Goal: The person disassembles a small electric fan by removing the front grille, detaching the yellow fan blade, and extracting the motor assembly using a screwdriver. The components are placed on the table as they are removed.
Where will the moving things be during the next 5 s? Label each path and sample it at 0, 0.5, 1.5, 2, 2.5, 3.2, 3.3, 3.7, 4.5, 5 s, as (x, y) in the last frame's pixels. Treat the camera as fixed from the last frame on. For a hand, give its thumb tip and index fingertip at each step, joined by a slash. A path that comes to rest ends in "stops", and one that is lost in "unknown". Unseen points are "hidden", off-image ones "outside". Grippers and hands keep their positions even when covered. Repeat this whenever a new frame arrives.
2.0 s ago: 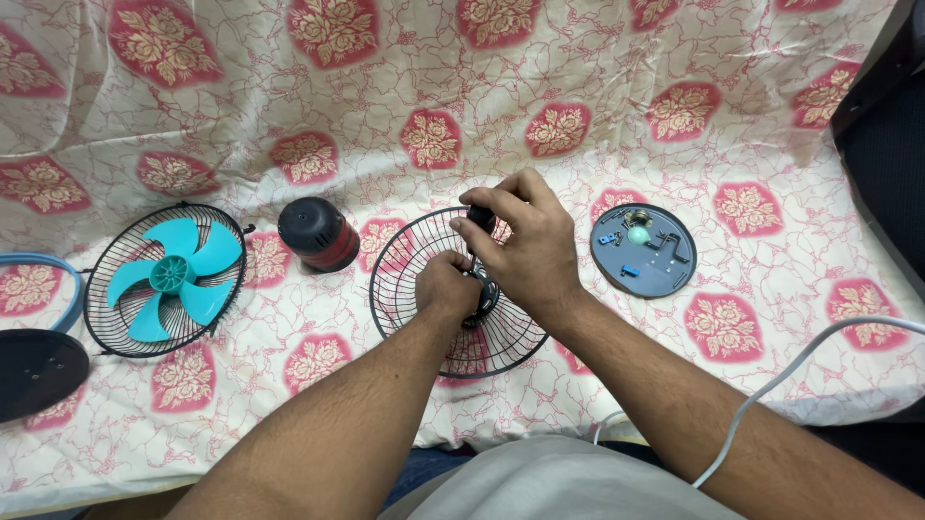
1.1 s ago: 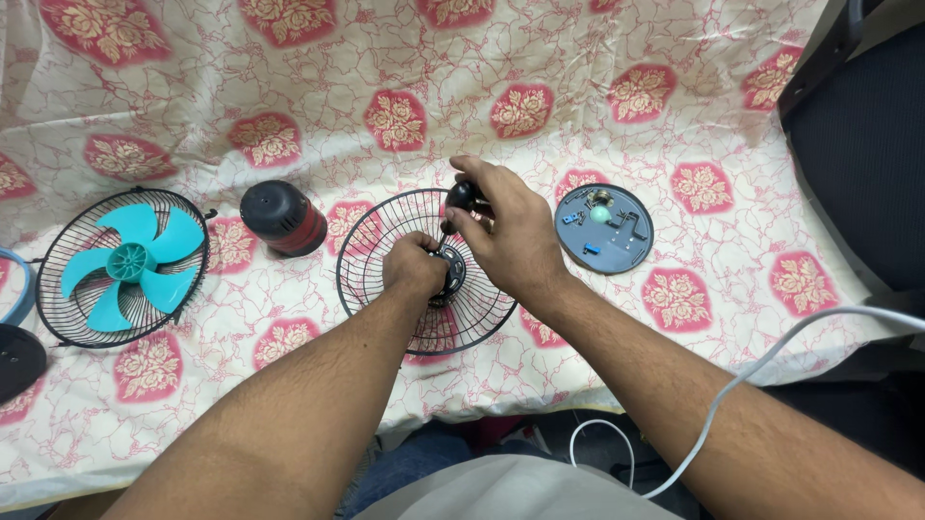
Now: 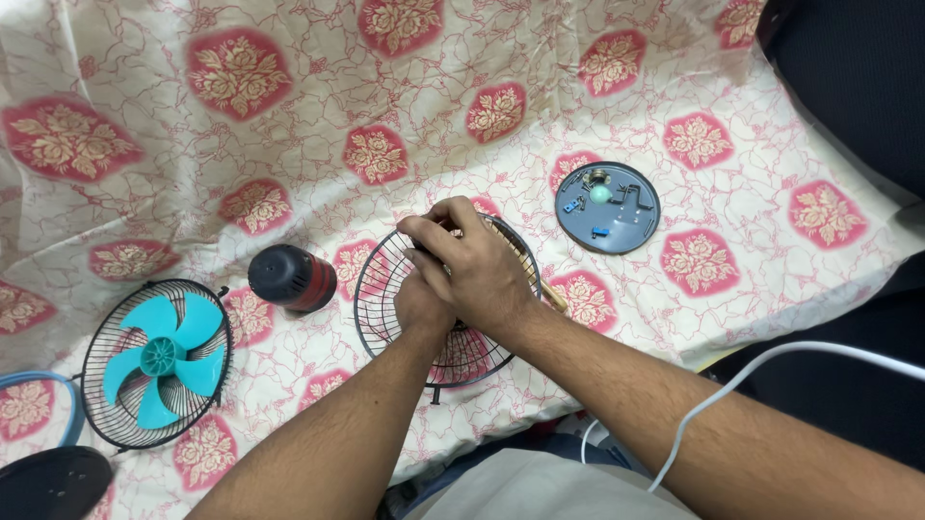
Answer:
black-handled screwdriver: (421, 243) (427, 232) (448, 227) (429, 223) (426, 224) (431, 226) (419, 224) (427, 224) stops
left hand: (461, 268)/(447, 277) (469, 280)/(443, 269) (469, 281)/(459, 278) (478, 282)/(461, 278) (480, 283)/(463, 280) (475, 291)/(458, 281) stops
right hand: (410, 252)/(403, 225) (427, 241)/(415, 206) (441, 232)/(432, 195) (420, 229)/(405, 197) (418, 230)/(403, 198) (418, 221)/(406, 191) (417, 227)/(394, 185) (418, 220)/(406, 195) (423, 215)/(413, 187) (424, 228)/(416, 188)

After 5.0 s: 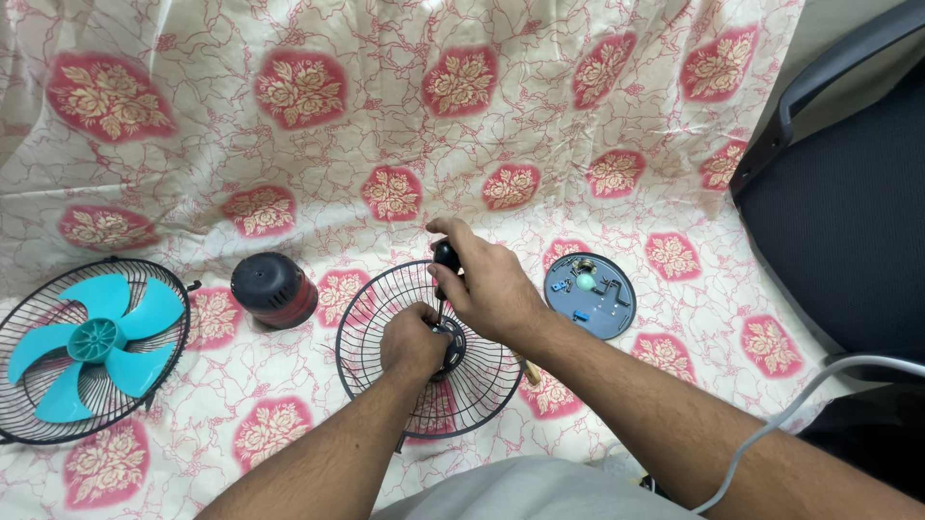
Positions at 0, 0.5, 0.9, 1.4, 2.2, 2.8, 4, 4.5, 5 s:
black-handled screwdriver: (444, 269) (440, 272) (447, 267) (450, 263) (428, 279) (430, 274) (432, 276) (431, 280) (431, 285)
right hand: (437, 272)/(436, 233) (422, 279)/(428, 248) (432, 270)/(432, 238) (441, 271)/(441, 231) (425, 291)/(412, 245) (419, 282)/(419, 240) (420, 273)/(416, 245) (423, 284)/(415, 233) (432, 288)/(413, 252)

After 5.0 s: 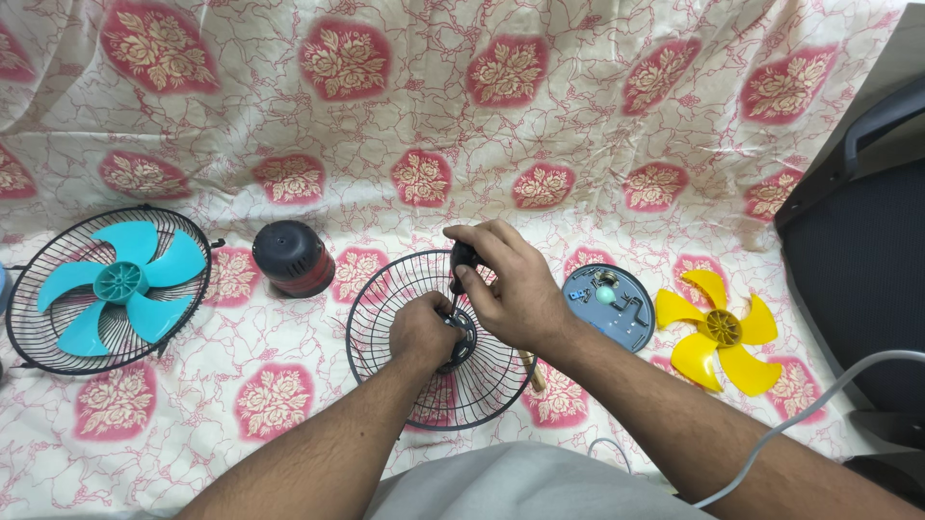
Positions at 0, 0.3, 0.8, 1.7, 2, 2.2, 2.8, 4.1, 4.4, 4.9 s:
black-handled screwdriver: (461, 269) (470, 267) (462, 264) (470, 271) (464, 277) (472, 272) (472, 275) (476, 269) (465, 272) (443, 289)
right hand: (462, 271)/(448, 233) (460, 260)/(462, 231) (454, 258)/(454, 229) (461, 258)/(467, 238) (462, 269)/(454, 240) (472, 261)/(474, 235) (476, 267)/(475, 217) (481, 253)/(476, 221) (463, 263)/(466, 232) (420, 295)/(428, 265)

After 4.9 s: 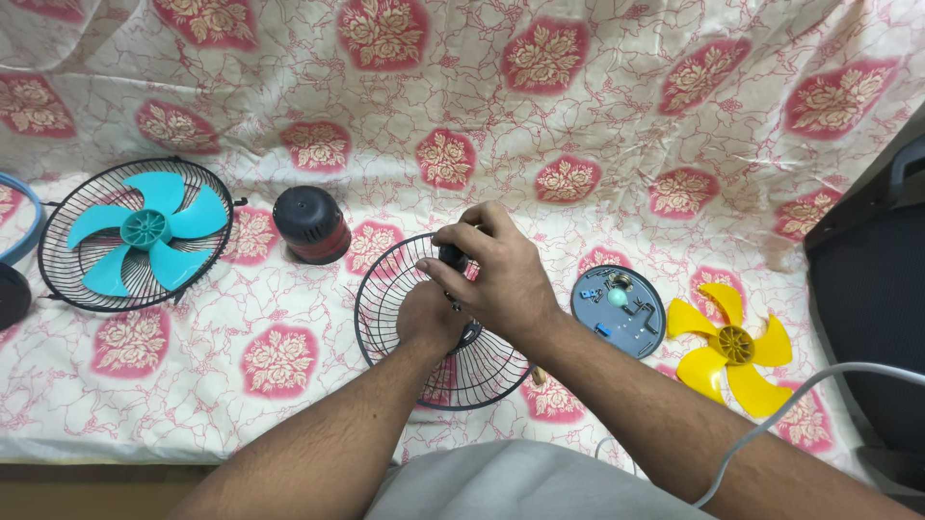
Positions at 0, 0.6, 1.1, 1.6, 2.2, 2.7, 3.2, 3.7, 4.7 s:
black-handled screwdriver: (452, 264) (466, 252) (466, 239) (467, 248) (478, 245) (478, 262) (475, 256) (524, 257) (786, 418)
yellow fan blade: (731, 345) (731, 345) (731, 345) (731, 345) (731, 345) (731, 345) (731, 345) (731, 345) (753, 300)
black wire grille with motor: (449, 321) (459, 320) (453, 316) (446, 315) (448, 318) (445, 323) (445, 321) (483, 323) (799, 371)
left hand: (472, 311)/(455, 307) (470, 318)/(456, 300) (469, 318)/(457, 299) (469, 317)/(459, 296) (468, 318)/(457, 295) (468, 322)/(456, 299) (470, 321)/(457, 297) (483, 321)/(461, 295) (657, 286)/(642, 300)
right hand: (429, 268)/(441, 239) (447, 254)/(454, 224) (454, 246)/(464, 203) (451, 245)/(463, 221) (477, 236)/(480, 197) (491, 258)/(476, 217) (474, 251)/(468, 213) (544, 248)/(551, 222) (757, 328)/(739, 331)

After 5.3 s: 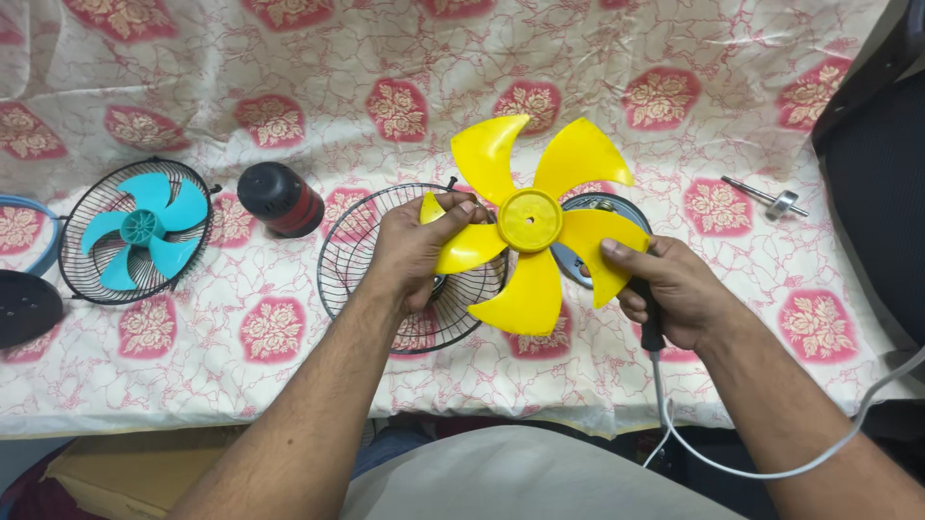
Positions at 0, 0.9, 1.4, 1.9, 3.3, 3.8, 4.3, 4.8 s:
black-handled screwdriver: (652, 337) (499, 292) (418, 268) (430, 270) (417, 185) (398, 194) stops
yellow fan blade: (530, 221) (281, 167) (223, 189) (19, 193) stops
black wire grille with motor: (412, 270) (412, 270) (412, 270) (412, 270) (294, 229) (282, 230) (283, 236) (282, 238)
left hand: (467, 208)/(466, 202) (426, 217)/(396, 163) (230, 229)/(223, 233) (269, 238)/(269, 234) (411, 244)/(403, 232) (412, 251)/(407, 238) stops
right hand: (626, 234)/(606, 258) (421, 249)/(429, 222) (387, 283)/(388, 263) (396, 279)/(399, 266) (412, 176)/(432, 146) (391, 194)/(406, 161) (390, 189)/(405, 158) (386, 190)/(397, 159)

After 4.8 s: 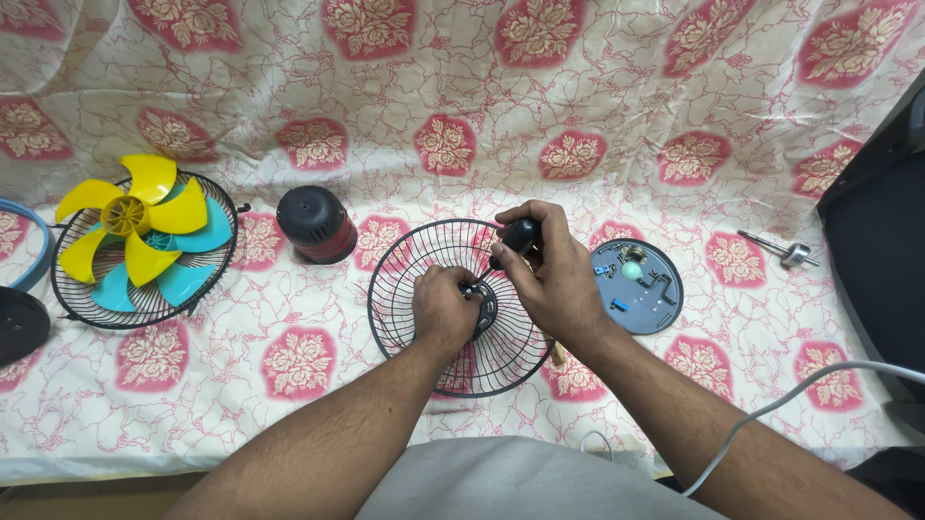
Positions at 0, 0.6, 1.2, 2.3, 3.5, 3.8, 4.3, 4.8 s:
black-handled screwdriver: (507, 247) (503, 247) (504, 245) (505, 248) (506, 253) (506, 253) (488, 249) (491, 249)
right hand: (499, 246)/(515, 216) (492, 248)/(506, 212) (480, 242)/(512, 214) (492, 244)/(519, 218) (492, 251)/(518, 225) (487, 251)/(514, 224) (481, 259)/(474, 211) (486, 240)/(484, 210)

